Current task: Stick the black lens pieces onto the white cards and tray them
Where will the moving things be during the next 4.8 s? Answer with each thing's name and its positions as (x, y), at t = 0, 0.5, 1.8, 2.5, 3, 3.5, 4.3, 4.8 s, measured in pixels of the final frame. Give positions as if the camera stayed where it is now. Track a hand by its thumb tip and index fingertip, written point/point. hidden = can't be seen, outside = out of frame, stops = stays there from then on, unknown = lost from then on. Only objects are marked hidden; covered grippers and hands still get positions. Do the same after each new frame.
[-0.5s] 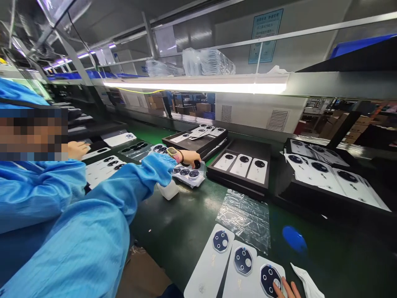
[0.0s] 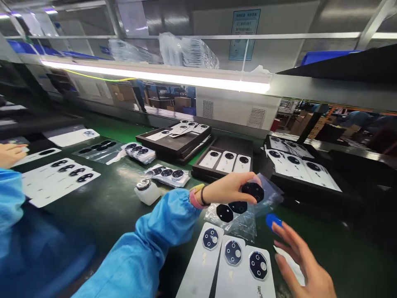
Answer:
clear sheet of black lens pieces: (242, 201) (252, 192) (249, 208) (244, 213) (249, 208) (249, 215) (268, 204) (262, 173)
left hand: (257, 204)/(258, 188) (253, 180)/(255, 176) (244, 182)/(259, 191) (256, 189)/(269, 198) (266, 194)/(274, 203) (259, 195)/(264, 211) (266, 193)/(273, 181) (253, 185)/(271, 168)
right hand: (274, 241)/(273, 211) (272, 194)/(261, 189) (270, 209)/(259, 196) (276, 195)/(262, 210) (272, 192)/(260, 211) (268, 192)/(262, 208) (291, 179)/(288, 181) (294, 179)/(276, 176)

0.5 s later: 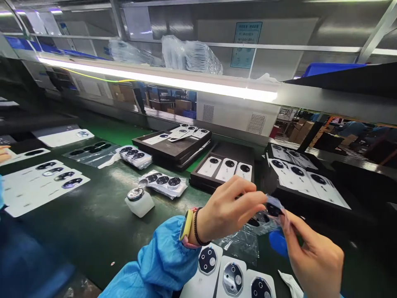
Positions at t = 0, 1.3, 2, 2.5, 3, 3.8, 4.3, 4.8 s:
clear sheet of black lens pieces: (261, 217) (257, 236) (251, 243) (257, 236) (257, 245) (276, 228) (268, 190) (255, 209)
left hand: (263, 202)/(264, 198) (251, 202)/(268, 215) (264, 211)/(279, 222) (276, 218)/(284, 228) (267, 219)/(273, 238) (274, 215)/(281, 199) (258, 202)/(278, 183) (237, 199)/(237, 197)
right hand: (283, 217)/(268, 209) (280, 236)/(266, 219) (289, 221)/(270, 236) (285, 218)/(269, 238) (279, 216)/(270, 233) (301, 198)/(297, 199) (307, 201)/(284, 192) (269, 215)/(268, 204)

